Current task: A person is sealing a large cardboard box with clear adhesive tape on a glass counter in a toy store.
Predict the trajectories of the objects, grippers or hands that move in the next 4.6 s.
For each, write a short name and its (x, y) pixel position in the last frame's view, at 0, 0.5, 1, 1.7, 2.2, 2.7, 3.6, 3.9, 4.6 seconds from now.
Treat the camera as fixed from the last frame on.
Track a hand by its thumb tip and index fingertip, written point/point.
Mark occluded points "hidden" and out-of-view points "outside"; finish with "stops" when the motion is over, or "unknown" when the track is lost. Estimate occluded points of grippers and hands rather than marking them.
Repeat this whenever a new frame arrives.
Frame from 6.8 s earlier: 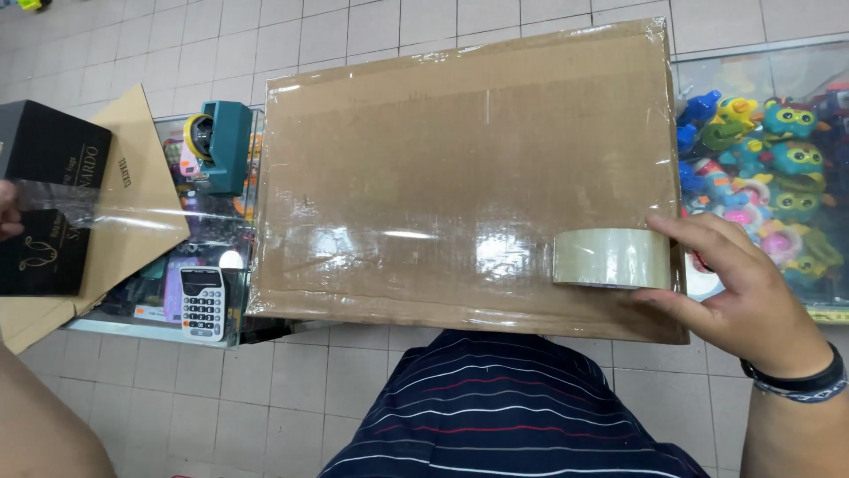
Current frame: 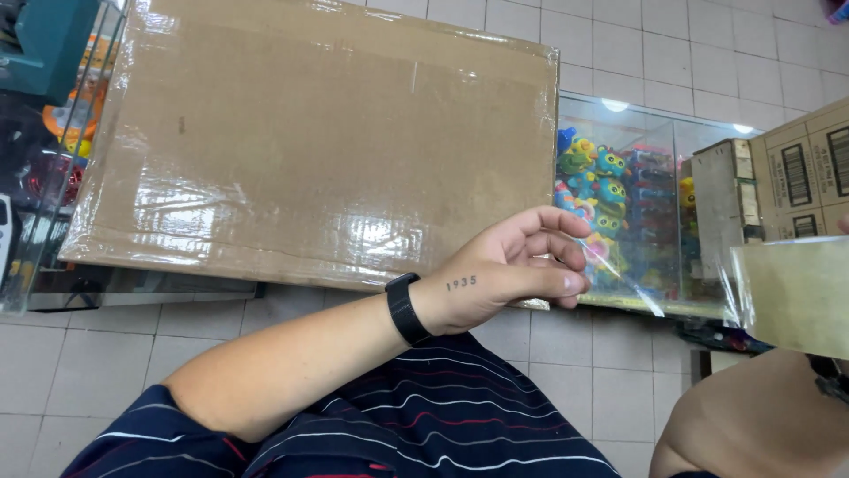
roll of clear packing tape: hidden hidden (767, 276) (545, 287) (542, 298) (540, 293) (569, 242) (536, 274) (532, 262)
left hand: (574, 285)/(588, 228) (593, 283)/(596, 206) (596, 272)/(593, 209) (531, 196)/(564, 186) (517, 234)/(651, 191) (496, 245)/(605, 175) (493, 213)/(519, 190) (529, 187)/(551, 177) (548, 207)/(530, 219)

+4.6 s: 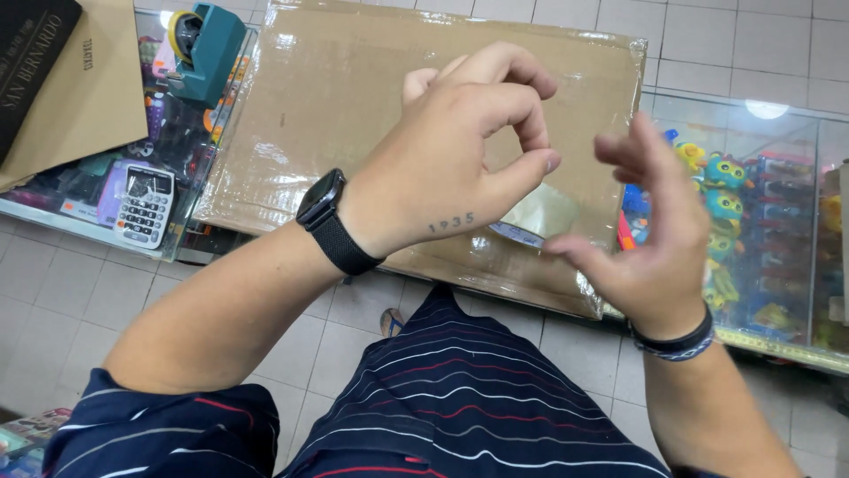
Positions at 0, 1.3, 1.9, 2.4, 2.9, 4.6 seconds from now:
roll of clear packing tape: (533, 216) (326, 78) (223, 100) (132, 133) (129, 136) (491, 39)
left hand: (553, 160)/(532, 171) (128, 22)/outside (119, 118)/(124, 89) (108, 163)/(100, 142) (131, 172)/(135, 143) outside
right hand: (542, 254)/(641, 121) (334, 125)/(332, 47) (231, 127)/(219, 70) (140, 153)/(126, 113) (136, 162)/(118, 119) (514, 46)/outside

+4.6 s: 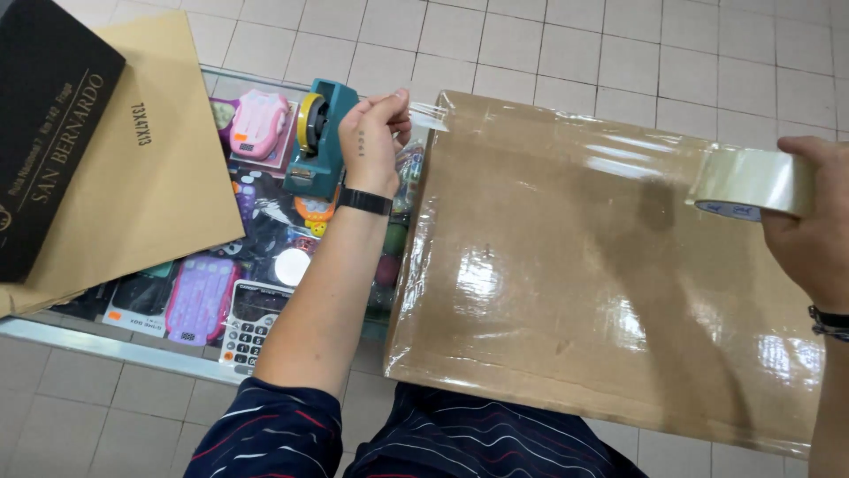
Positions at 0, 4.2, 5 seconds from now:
roll of clear packing tape: (752, 185) (747, 174) (747, 155)
left hand: (403, 94)/(396, 106) (436, 112)/(438, 107) (512, 145)/(458, 124)
right hand: (780, 195)/(791, 140) (780, 170)/(793, 148) (793, 154)/(796, 114)

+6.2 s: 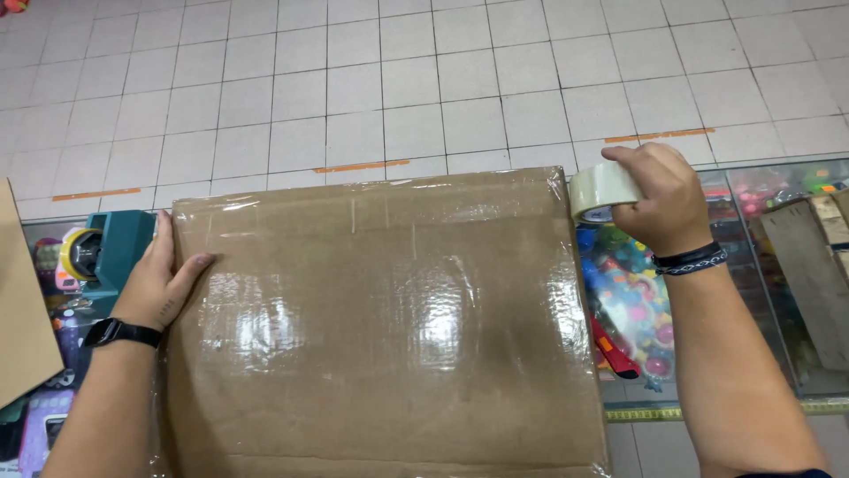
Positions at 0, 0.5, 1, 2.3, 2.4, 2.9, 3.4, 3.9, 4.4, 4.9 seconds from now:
roll of clear packing tape: (602, 193) (599, 195) (596, 200) (594, 195) (593, 196) (584, 200) (578, 200) (581, 201) (597, 200) (597, 205)
red utility knife: (610, 349) (610, 349) (610, 349) (610, 349) (610, 349) (610, 349) (610, 349) (610, 349) (610, 349) (598, 337)
left hand: (206, 250)/(158, 209) (211, 250)/(168, 205) (212, 249)/(170, 207) (281, 247)/(203, 208) (325, 239)/(242, 202) (627, 259)/(560, 172) (470, 227)/(420, 173) (190, 226)/(194, 241) (184, 219)/(172, 272) (316, 195)/(281, 200)
right hand: (639, 195)/(611, 152) (640, 191)/(603, 153) (632, 198)/(599, 159) (594, 205)/(576, 164) (598, 206)/(581, 164) (610, 211)/(591, 168) (610, 207)/(587, 167) (608, 212)/(585, 170) (594, 222)/(630, 154) (590, 364)/(602, 335)

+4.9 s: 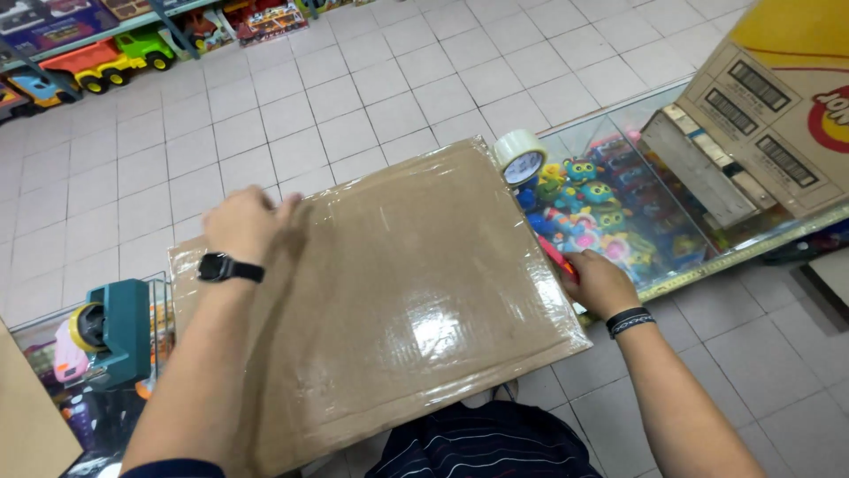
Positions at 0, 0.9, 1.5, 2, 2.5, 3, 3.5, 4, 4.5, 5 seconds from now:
roll of clear packing tape: (520, 157) (522, 162) (515, 155) (516, 148) (516, 151) (517, 149) (517, 151) (517, 151) (518, 136) (506, 114)
red utility knife: (557, 258) (531, 175) (557, 215) (557, 219) (611, 239) (554, 230) (553, 165) (518, 190) (554, 202) (572, 214)
left hand: (297, 196)/(268, 212) (540, 147)/(527, 149) (536, 146)/(525, 146) (542, 146)/(528, 143) (538, 148)/(524, 144) (545, 147)/(529, 141) (543, 145)/(528, 143) (545, 138)/(529, 135) (540, 121)/(529, 121) (523, 96)/(513, 101)
right hand: (560, 283)/(561, 258) (532, 219)/(527, 179) (564, 245)/(555, 217) (541, 225)/(536, 213) (515, 179)/(506, 161) (565, 267)/(563, 246) (551, 213)/(549, 168) (533, 238)/(517, 200) (545, 230)/(540, 212) (498, 171)/(505, 140)

